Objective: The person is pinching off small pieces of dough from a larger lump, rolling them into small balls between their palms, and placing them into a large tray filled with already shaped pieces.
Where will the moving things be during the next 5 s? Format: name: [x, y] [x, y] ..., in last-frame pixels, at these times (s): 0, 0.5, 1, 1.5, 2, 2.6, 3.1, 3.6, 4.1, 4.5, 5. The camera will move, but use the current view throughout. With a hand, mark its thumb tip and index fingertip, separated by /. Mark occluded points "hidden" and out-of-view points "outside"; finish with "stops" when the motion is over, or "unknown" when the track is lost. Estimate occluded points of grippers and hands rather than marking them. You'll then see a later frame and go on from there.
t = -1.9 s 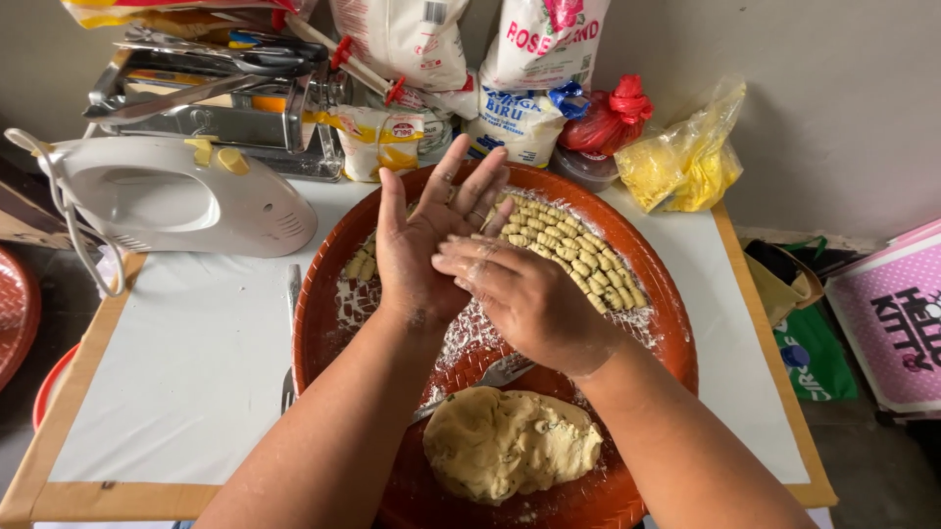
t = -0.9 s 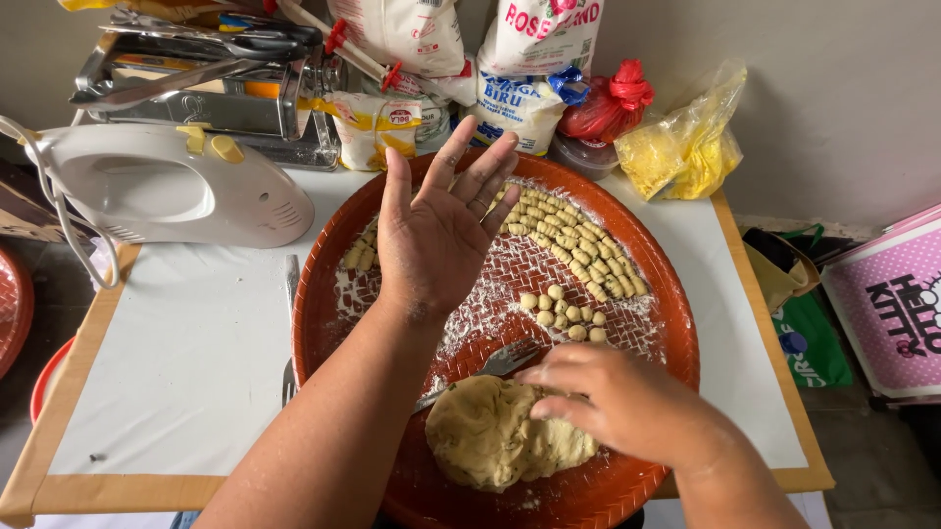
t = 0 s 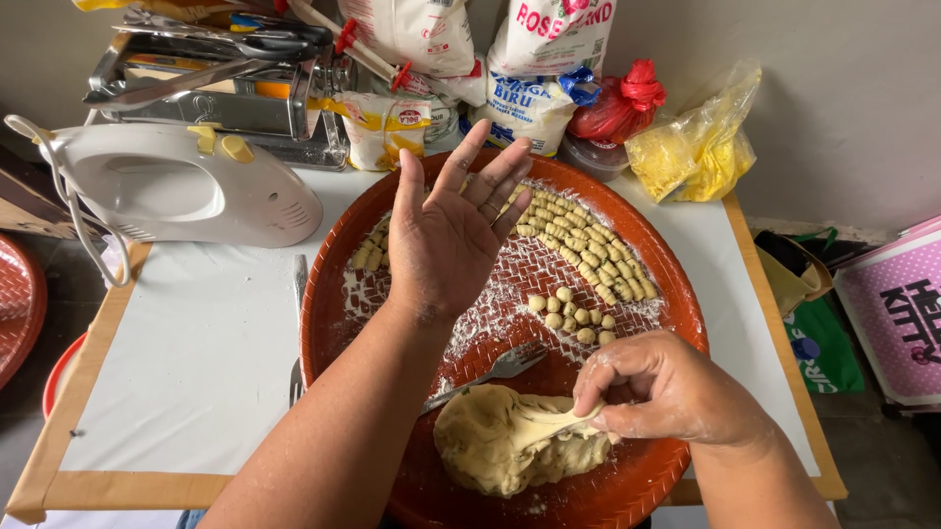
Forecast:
small dough ball: [591, 416] [521, 319] [490, 325] [467, 329] [507, 268] hidden hidden hidden hidden hidden hidden
left hand: [405, 152]/[488, 122] [394, 146]/[478, 114] [392, 147]/[479, 114] [406, 144]/[486, 117] [426, 150]/[489, 132] [404, 155]/[491, 126] [410, 161]/[507, 134] [378, 152]/[485, 107] [394, 151]/[490, 113] [405, 152]/[505, 121] [390, 148]/[502, 111]
right hand: [592, 414]/[580, 409] [529, 321]/[509, 313] [469, 322]/[469, 324] [494, 321]/[461, 327] [520, 276]/[511, 256] [463, 296]/[431, 248] [464, 310]/[439, 242] [480, 287]/[473, 227] [450, 329]/[432, 265] [450, 323]/[432, 261] [481, 279]/[478, 209]

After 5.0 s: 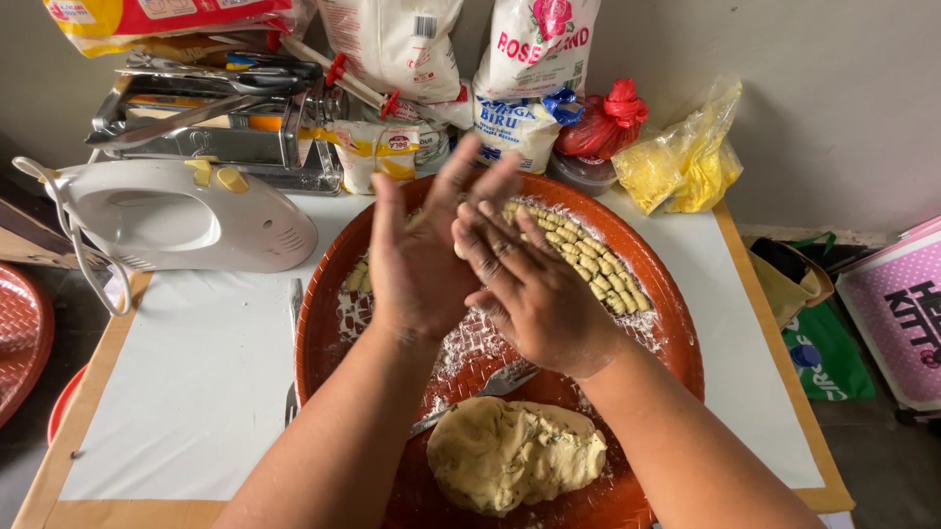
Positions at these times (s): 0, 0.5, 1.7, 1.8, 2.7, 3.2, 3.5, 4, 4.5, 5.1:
small dough ball: hidden hidden hidden [483, 262] [542, 223] [527, 228] [574, 288] [590, 340] stops
left hand: [372, 176]/[479, 137] [361, 179]/[456, 133] [401, 188]/[483, 157] [401, 185]/[481, 156] [491, 234]/[491, 185] [489, 221]/[492, 189] [489, 223]/[488, 187] [489, 226]/[489, 191] stops
right hand: [466, 298]/[459, 230] [447, 346]/[424, 289] [484, 282]/[452, 266] [485, 274]/[474, 247] [549, 215]/[542, 203] [531, 235]/[524, 219] [581, 296]/[569, 283] [598, 336]/[587, 330] [550, 451]/[527, 414] [551, 448]/[538, 435]

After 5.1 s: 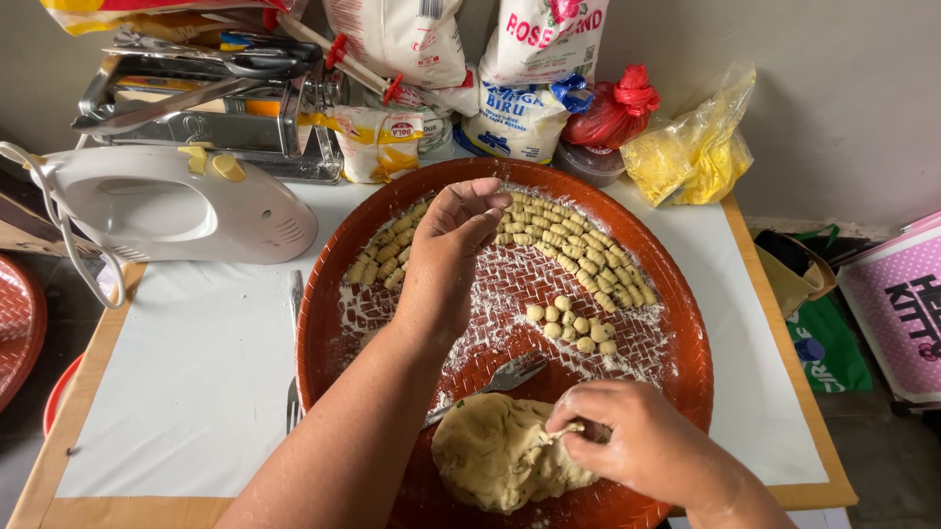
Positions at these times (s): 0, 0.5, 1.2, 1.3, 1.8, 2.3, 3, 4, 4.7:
small dough ball: hidden hidden [598, 447] [607, 449] [623, 436] [629, 402] [479, 260] [439, 234] [449, 241]
left hand: [493, 214]/[499, 186] [493, 214]/[498, 187] [495, 216]/[500, 190] [495, 216]/[500, 188] [494, 216]/[499, 186] [494, 215]/[497, 185] [444, 173]/[529, 170] [370, 159]/[461, 124] [383, 162]/[474, 127]
right hand: [560, 446]/[547, 433] [588, 430]/[560, 412] [602, 458]/[586, 449] [608, 460]/[600, 456] [628, 434]/[615, 427] [655, 404]/[644, 390] [485, 264]/[483, 239] [506, 351]/[438, 353] [505, 263]/[456, 256]

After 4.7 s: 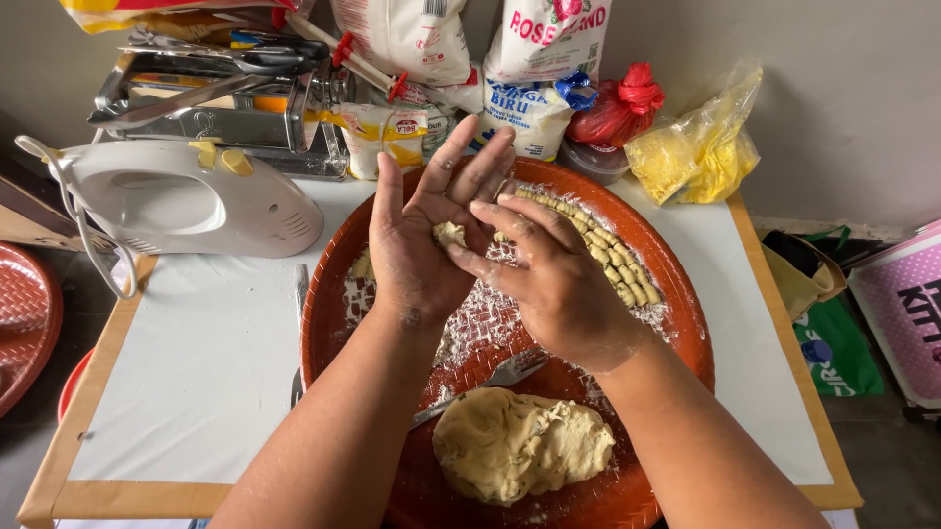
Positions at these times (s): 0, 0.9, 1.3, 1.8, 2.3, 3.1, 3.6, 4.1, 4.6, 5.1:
small dough ball: [448, 235] [451, 245] [446, 243] [458, 241] [446, 239] [455, 249] [444, 257] hidden hidden hidden
left hand: [384, 156]/[474, 123] [396, 164]/[492, 134] [396, 163]/[488, 131] [404, 162]/[494, 134] [396, 173]/[470, 137] [401, 161]/[484, 129] [370, 166]/[463, 125] [398, 169]/[508, 135] [365, 167]/[464, 114] [389, 169]/[490, 129]
right hand: [505, 257]/[456, 250] [501, 257]/[450, 248] [498, 268]/[449, 258] [537, 248]/[503, 218] [504, 276]/[474, 221] [507, 267]/[513, 199] [468, 300]/[462, 238] [467, 295]/[459, 218] [471, 300]/[454, 242] [445, 336]/[419, 268]

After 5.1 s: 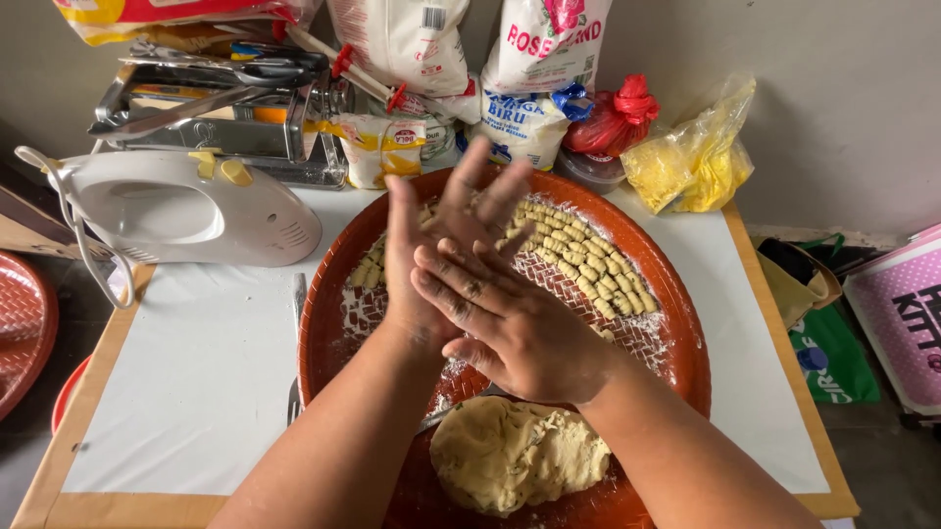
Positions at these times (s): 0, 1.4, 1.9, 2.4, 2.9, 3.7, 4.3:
small dough ball: hidden hidden [465, 260] [501, 265] [540, 248] [567, 323] hidden
left hand: [388, 181]/[487, 140] [382, 175]/[469, 137] [402, 177]/[492, 146] [388, 179]/[470, 144] [378, 175]/[463, 139] [384, 175]/[466, 142] [392, 175]/[470, 144]
right hand: [443, 345]/[417, 279] [465, 313]/[453, 247] [514, 265]/[496, 206] [494, 282]/[488, 258] [547, 258]/[534, 234] [567, 317]/[567, 309] [546, 448]/[529, 409]

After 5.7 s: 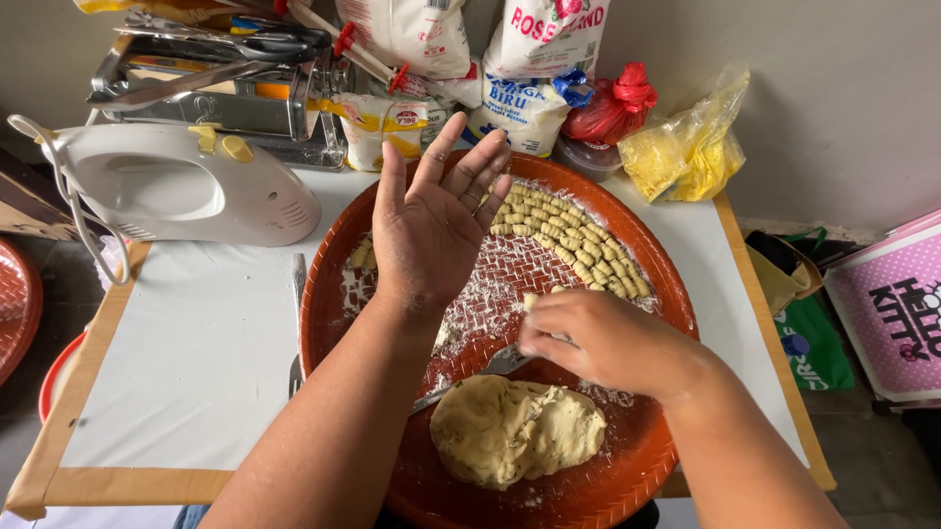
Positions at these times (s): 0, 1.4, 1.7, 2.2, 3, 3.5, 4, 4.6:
small dough piece: hidden [598, 417] [616, 383] [616, 394] [463, 238] hidden hidden hidden
left hand: [388, 145]/[464, 116] [393, 147]/[468, 119] [394, 145]/[470, 118] [400, 147]/[472, 120] [418, 150]/[505, 127] [378, 148]/[479, 104] [411, 157]/[512, 120] [369, 150]/[473, 101]
right hand: [528, 355]/[522, 355] [598, 414]/[586, 403] [614, 418]/[589, 383] [609, 401]/[609, 393] [493, 248]/[473, 223] [466, 300]/[449, 245] [449, 305]/[430, 258] [474, 303]/[465, 230]

